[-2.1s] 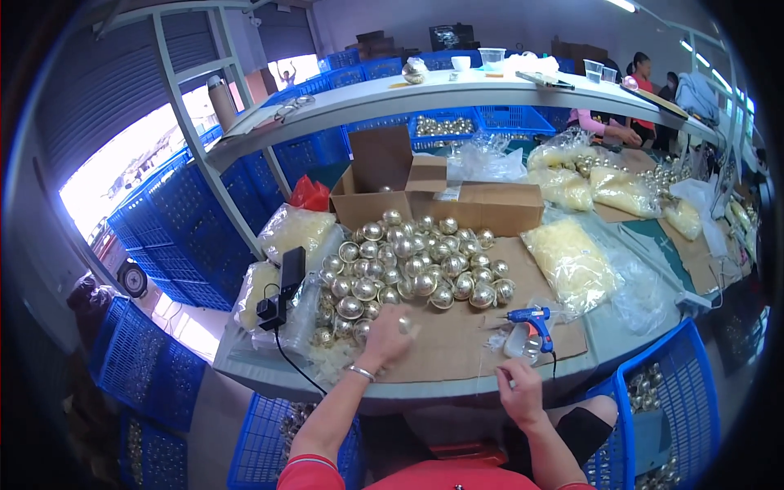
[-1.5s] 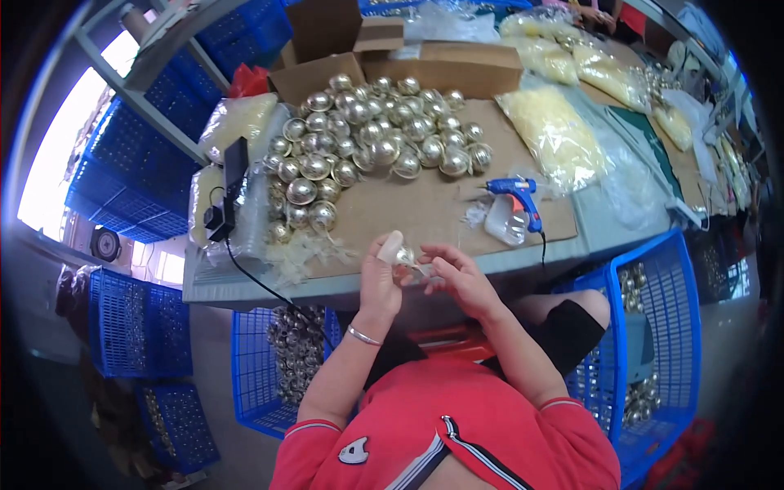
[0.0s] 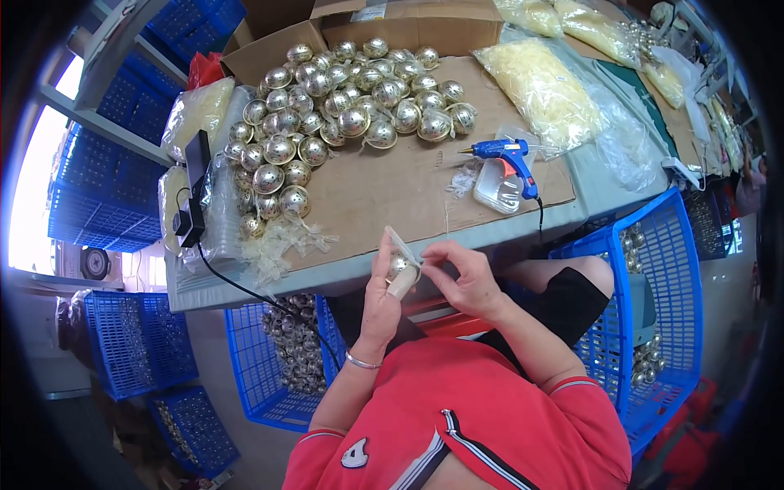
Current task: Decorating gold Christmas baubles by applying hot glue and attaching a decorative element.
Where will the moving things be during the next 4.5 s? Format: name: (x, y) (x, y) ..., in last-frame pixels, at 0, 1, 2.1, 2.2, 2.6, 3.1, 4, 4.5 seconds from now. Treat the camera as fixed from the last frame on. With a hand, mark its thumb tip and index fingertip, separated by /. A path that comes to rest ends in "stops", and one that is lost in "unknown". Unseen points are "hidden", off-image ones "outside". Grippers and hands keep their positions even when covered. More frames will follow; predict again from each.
gold bauble with ribbon loop: (403, 269) (405, 261) (359, 260) (357, 253) (365, 264) (366, 260) (342, 274) (320, 308)
blue hot glue gun: (507, 154) (507, 154) (512, 156) (527, 180) (443, 257) (427, 257) (505, 156) (505, 150)
left hand: (410, 273)/(391, 234) (415, 265)/(376, 220) (306, 249)/(323, 216) (300, 241)/(317, 211) (317, 253)/(329, 220) (318, 249)/(333, 217) (287, 272)/(303, 236) (269, 313)/(282, 277)
right hand: (426, 270)/(426, 254) (423, 258)/(429, 237) (518, 190)/(532, 177) (505, 220)/(509, 197) (440, 287)/(440, 278) (424, 283)/(425, 264) (510, 181)/(511, 170) (362, 237)/(363, 228)

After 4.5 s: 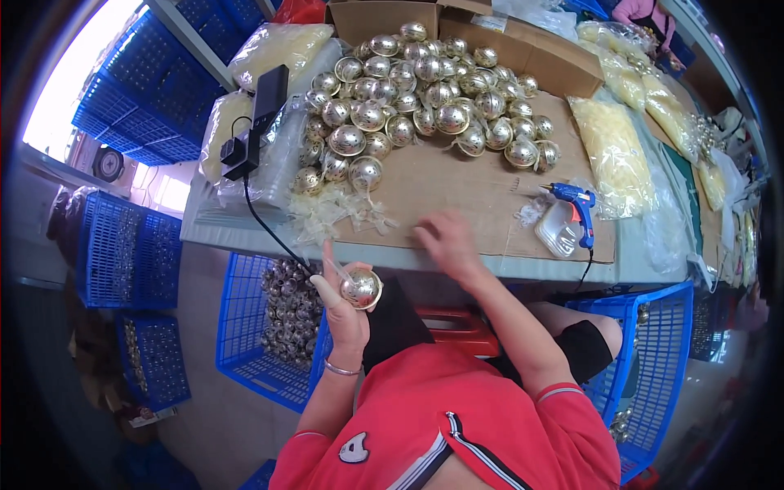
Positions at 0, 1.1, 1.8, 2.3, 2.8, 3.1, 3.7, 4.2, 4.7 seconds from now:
gold bauble with ribbon loop: (360, 288) (424, 258) (438, 270) (414, 279) hidden hidden hidden hidden hidden
gold bauble with ribbon loop: (336, 167) (336, 167) (336, 167) (336, 167) (336, 167) (336, 167) (336, 167) (336, 167) (327, 139)
small sheer ribbon bow: (381, 222) (431, 275) (447, 270) (416, 272) hidden hidden hidden hidden hidden
left hand: (308, 277)/(327, 243) (389, 242)/(414, 206) (434, 251)/(424, 217) (400, 261)/(391, 229) (218, 317)/(233, 315) (220, 308)/(228, 305) (205, 305)/(218, 282) (339, 173)/(310, 147) (348, 138)/(316, 118)
right hand: (421, 231)/(425, 223) (443, 276)/(443, 270) (459, 271)/(467, 251) (450, 270)/(455, 252) unknown

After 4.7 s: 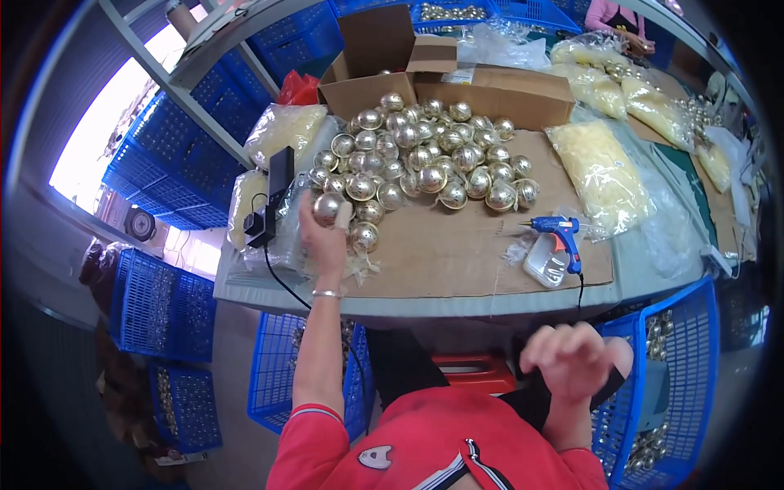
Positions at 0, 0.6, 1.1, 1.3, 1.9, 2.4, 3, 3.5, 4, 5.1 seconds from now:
blue hot glue gun: (560, 229) (560, 229) (560, 229) (560, 229) (560, 229) (560, 229) (560, 229) (560, 229) (560, 229) (480, 294)
gold bauble with ribbon loop: (328, 208) (405, 291) (459, 328) (450, 320) (450, 318) (458, 324) (449, 306) (440, 295) (438, 301) (410, 304)
left hand: (344, 206)/(317, 192) (393, 279)/(406, 270) (443, 321)/(457, 309) (435, 313)/(450, 302) (439, 315)/(442, 299) (460, 325)/(470, 310) (443, 302)/(432, 269) (427, 281)/(416, 253) (441, 288)/(407, 256) (365, 290)/(379, 263)
right hand: (611, 346)/(561, 350) (461, 288)/(456, 284) (470, 282)/(466, 277) (475, 286)/(469, 282) (477, 286)/(477, 281) (472, 285)/(473, 277) (461, 296)/(463, 289) (457, 294)/(462, 284) (464, 303)/(465, 298) (479, 327)/(474, 320)

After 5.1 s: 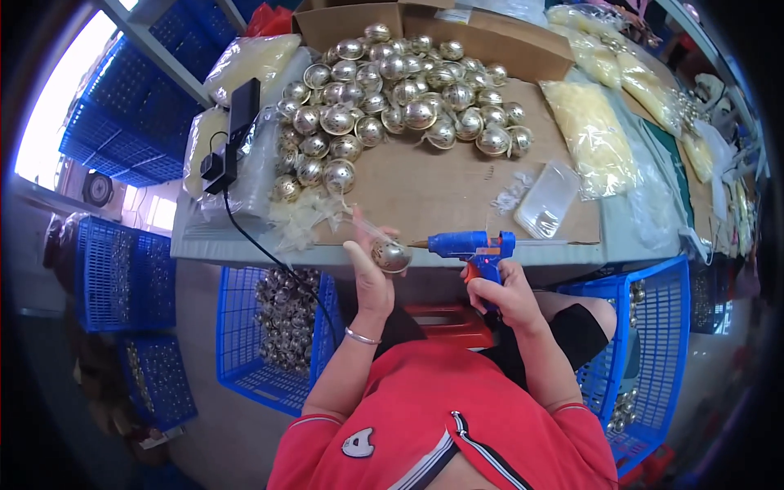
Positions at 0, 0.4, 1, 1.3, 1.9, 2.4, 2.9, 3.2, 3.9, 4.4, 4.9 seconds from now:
blue hot glue gun: (475, 247) (458, 258) (453, 260) (454, 258) (462, 252) (535, 196) (549, 184) stops
gold bauble with ribbon loop: (391, 256) (390, 251) (389, 252) (390, 252) (398, 252) (361, 252) (324, 275) (322, 279) (328, 280) (347, 274) (354, 273)
gold bauble with ribbon loop: (338, 175) (338, 175) (338, 175) (338, 175) (338, 175) (338, 175) (338, 175) (338, 175) (353, 187) stops
small sheer ribbon bow: hidden hidden hidden hidden hidden hidden hidden hidden (348, 216) (413, 224) (413, 224)
left hand: (341, 241)/(354, 210) (346, 241)/(352, 208) (343, 245)/(352, 211) (343, 244)/(351, 211) (348, 241)/(357, 207) (304, 250)/(313, 215) (271, 278)/(280, 246) (270, 283)/(278, 250) (281, 280)/(287, 252) (300, 270)/(307, 240) (310, 267)/(316, 238)
right hand: (473, 285)/(465, 276) (453, 285)/(455, 280) (451, 286)/(450, 278) (452, 283)/(452, 276) (457, 278)/(457, 281) (537, 228)/(532, 217) (492, 207)/(496, 201) (365, 215)/(371, 210) (361, 226)/(363, 218) (452, 210)/(450, 206) (430, 222)/(430, 211)

